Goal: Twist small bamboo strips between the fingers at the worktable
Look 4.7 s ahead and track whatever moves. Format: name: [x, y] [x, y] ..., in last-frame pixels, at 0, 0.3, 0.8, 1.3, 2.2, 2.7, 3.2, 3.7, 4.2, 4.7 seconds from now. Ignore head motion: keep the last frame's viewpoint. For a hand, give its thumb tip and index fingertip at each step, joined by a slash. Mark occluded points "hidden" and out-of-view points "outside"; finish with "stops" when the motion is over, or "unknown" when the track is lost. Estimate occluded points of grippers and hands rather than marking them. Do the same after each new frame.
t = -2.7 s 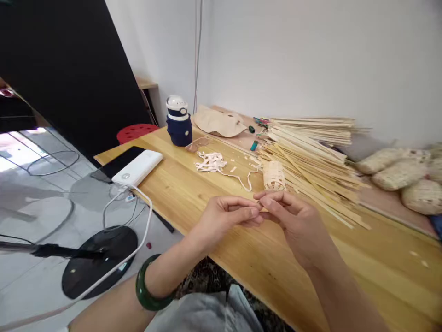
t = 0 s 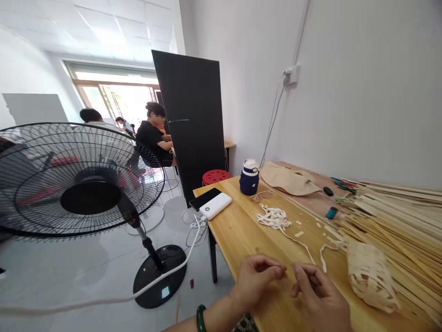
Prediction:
small thin bamboo strip: hidden hidden hidden hidden [286, 260] [289, 262] [292, 264] [297, 266] [341, 257] [353, 272]
left hand: [287, 270]/[286, 270] [291, 276]/[287, 274] [291, 278]/[284, 272] [280, 264]/[280, 258] unknown
right hand: [291, 264]/[292, 272] [291, 263]/[292, 270] [291, 264]/[292, 271] [292, 263]/[292, 269] [290, 255]/[289, 261] [290, 254]/[288, 256] [294, 255]/[292, 262] [298, 261]/[300, 268] [348, 252]/[354, 266] [356, 270]/[364, 292]

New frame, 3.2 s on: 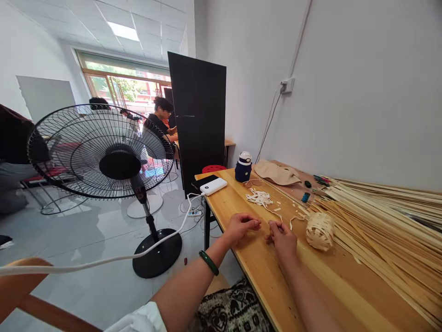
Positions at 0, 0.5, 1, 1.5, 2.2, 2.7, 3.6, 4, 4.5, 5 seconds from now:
small thin bamboo strip: [267, 220] [268, 219] [290, 200] [294, 205] [292, 206] [300, 202] [313, 205] stops
left hand: [259, 219]/[260, 215] [268, 217]/[267, 221] [282, 198]/[282, 199] [291, 206]/[293, 206] [291, 207]/[295, 207] [295, 198]/[296, 199] [315, 204]/[318, 204] [313, 206]/[316, 206] [313, 206]/[316, 204] [315, 206]/[320, 204]
right hand: [270, 219]/[268, 224] [269, 214]/[271, 223] [293, 194]/[297, 206] [294, 201]/[298, 215] [291, 201]/[293, 213] [310, 200]/[310, 204] [317, 200]/[314, 206] [316, 200]/[314, 208] [316, 201]/[314, 209] [320, 200]/[318, 207]

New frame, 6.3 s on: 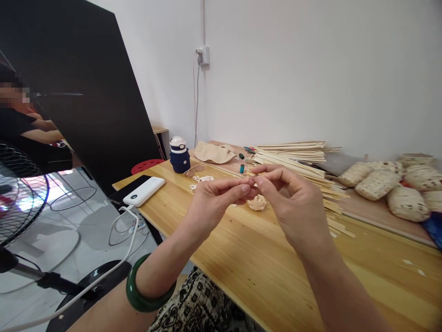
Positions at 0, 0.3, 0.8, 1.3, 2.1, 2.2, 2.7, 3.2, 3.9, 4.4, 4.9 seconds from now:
small thin bamboo strip: [254, 185] [253, 186] [252, 187] [251, 187] [249, 189] [249, 189] [256, 182] [271, 216] hidden hidden hidden
left hand: [254, 185]/[257, 181] [252, 186]/[257, 182] [251, 188]/[256, 183] [251, 187]/[255, 183] [250, 190]/[254, 185] [250, 190]/[252, 185] [257, 183]/[260, 182] [238, 215]/[242, 219] [233, 229]/[238, 229] [196, 187]/[198, 186] [192, 172]/[190, 171]
right hand: [255, 178]/[256, 188] [255, 180]/[254, 189] [255, 179]/[254, 190] [253, 182]/[254, 193] [251, 181]/[253, 192] [251, 180]/[252, 193] [261, 174]/[260, 184] [271, 212]/[274, 221] [260, 234]/[257, 236] [261, 237]/[258, 236] [268, 235]/[262, 221]

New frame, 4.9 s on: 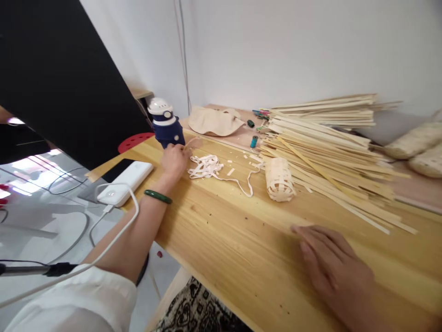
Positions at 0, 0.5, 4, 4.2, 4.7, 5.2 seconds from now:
right hand: [304, 244]/[295, 226] [327, 242]/[310, 221] [341, 267]/[331, 260] [292, 236]/[290, 241] [290, 234]/[288, 240] [290, 231]/[291, 237]

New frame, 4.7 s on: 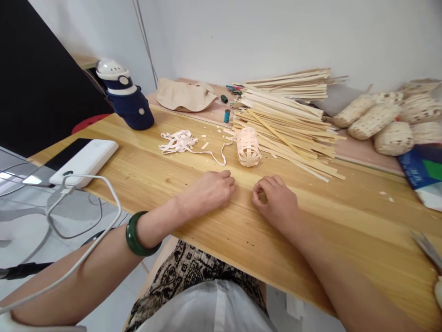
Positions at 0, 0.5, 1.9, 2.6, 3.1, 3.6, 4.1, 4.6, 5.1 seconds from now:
small thin bamboo strip: hidden hidden hidden [257, 176] [270, 167] [266, 171] [267, 176] [267, 171] [265, 171]
left hand: [228, 194]/[226, 195] [223, 200]/[223, 202] [201, 254]/[209, 251] [251, 173]/[244, 177] [273, 172]/[266, 177] [271, 174]/[264, 180] [270, 177]/[268, 178] [269, 171]/[263, 172] [267, 169]/[261, 170]
right hand: [256, 191]/[254, 196] [254, 185]/[256, 191] [246, 192]/[253, 195] [259, 171]/[261, 180] [270, 161]/[270, 174] [268, 166]/[267, 179] [267, 167]/[268, 178] [271, 166]/[269, 174] [269, 165]/[268, 179]

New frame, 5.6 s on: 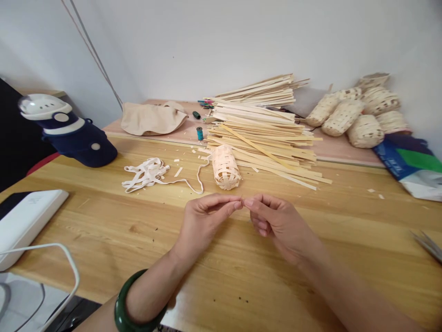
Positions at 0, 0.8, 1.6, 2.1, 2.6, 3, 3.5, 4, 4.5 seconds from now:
small thin bamboo strip: [242, 202] [239, 205] [241, 216] [232, 240] [232, 243] [232, 244] [231, 242] [228, 241] [230, 246]
left hand: [242, 204]/[242, 200] [238, 206]/[238, 208] [245, 224]/[241, 221] [235, 248]/[231, 240] [236, 251]/[233, 244] [232, 250]/[229, 244] [234, 250]/[233, 244] [232, 248]/[232, 244] [230, 252]/[230, 247]
right hand: [243, 199]/[252, 213] [237, 206]/[240, 211] [245, 210]/[242, 217] [235, 235]/[238, 244] [233, 239]/[238, 249] [232, 241]/[240, 250] [232, 240]/[237, 250] [229, 237]/[230, 246] [234, 238]/[235, 249]

